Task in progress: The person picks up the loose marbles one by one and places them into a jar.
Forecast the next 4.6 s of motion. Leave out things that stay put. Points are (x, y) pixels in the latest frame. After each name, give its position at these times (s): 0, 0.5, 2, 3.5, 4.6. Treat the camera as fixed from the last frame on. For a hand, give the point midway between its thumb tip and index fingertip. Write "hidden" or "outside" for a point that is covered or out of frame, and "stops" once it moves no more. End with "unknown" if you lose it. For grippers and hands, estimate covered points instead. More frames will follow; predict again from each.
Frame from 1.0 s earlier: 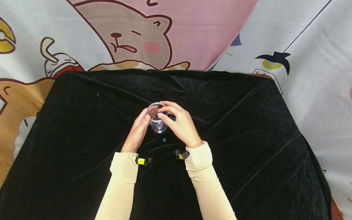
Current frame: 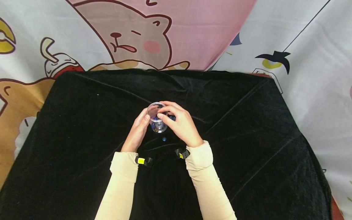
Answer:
right hand: (162, 113) (168, 106) (179, 109) (178, 123) (177, 124)

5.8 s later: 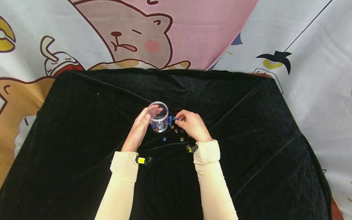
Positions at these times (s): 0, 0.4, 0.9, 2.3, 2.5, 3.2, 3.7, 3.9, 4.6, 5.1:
blue glass marble: (177, 119) (176, 114) (174, 107) hidden hidden hidden hidden hidden hidden hidden
right hand: (180, 120) (179, 113) (178, 106) (167, 108) (167, 107) (167, 108) (171, 107) (172, 106) (177, 107) (177, 111)

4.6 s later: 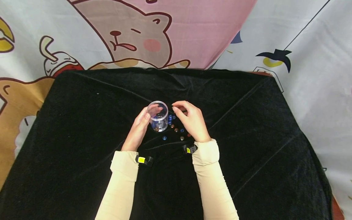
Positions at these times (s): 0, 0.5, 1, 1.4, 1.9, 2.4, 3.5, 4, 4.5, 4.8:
dark teal glass marble: (174, 117) (174, 117) (174, 118) (173, 118) (173, 119) (174, 120) (175, 114) (174, 107) (170, 105) (167, 105)
right hand: (177, 106) (177, 110) (176, 113) (175, 117) (175, 119) (176, 121) (178, 114) (177, 106) (173, 104) (170, 104)

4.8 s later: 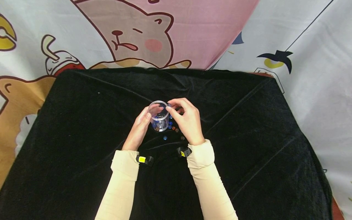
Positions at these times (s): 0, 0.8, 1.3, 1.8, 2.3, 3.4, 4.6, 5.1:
right hand: (171, 104) (166, 110) (166, 110) (166, 110) (167, 110) (176, 106) (173, 114) (172, 116)

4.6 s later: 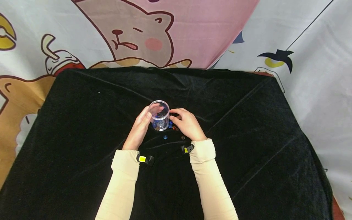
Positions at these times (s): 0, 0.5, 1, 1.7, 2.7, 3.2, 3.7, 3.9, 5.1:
light blue glass marble: hidden hidden hidden (171, 122) (172, 123) (174, 116) (174, 108) (173, 106) (168, 105)
right hand: (173, 114) (173, 115) (173, 118) (174, 123) (176, 123) (177, 116) (176, 107) (176, 106) (170, 104)

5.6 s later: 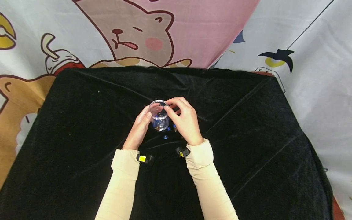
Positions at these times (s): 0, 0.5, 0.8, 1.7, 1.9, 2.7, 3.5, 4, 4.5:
right hand: (169, 105) (169, 105) (170, 104) (175, 107) (176, 110) (176, 120) (176, 125) stops

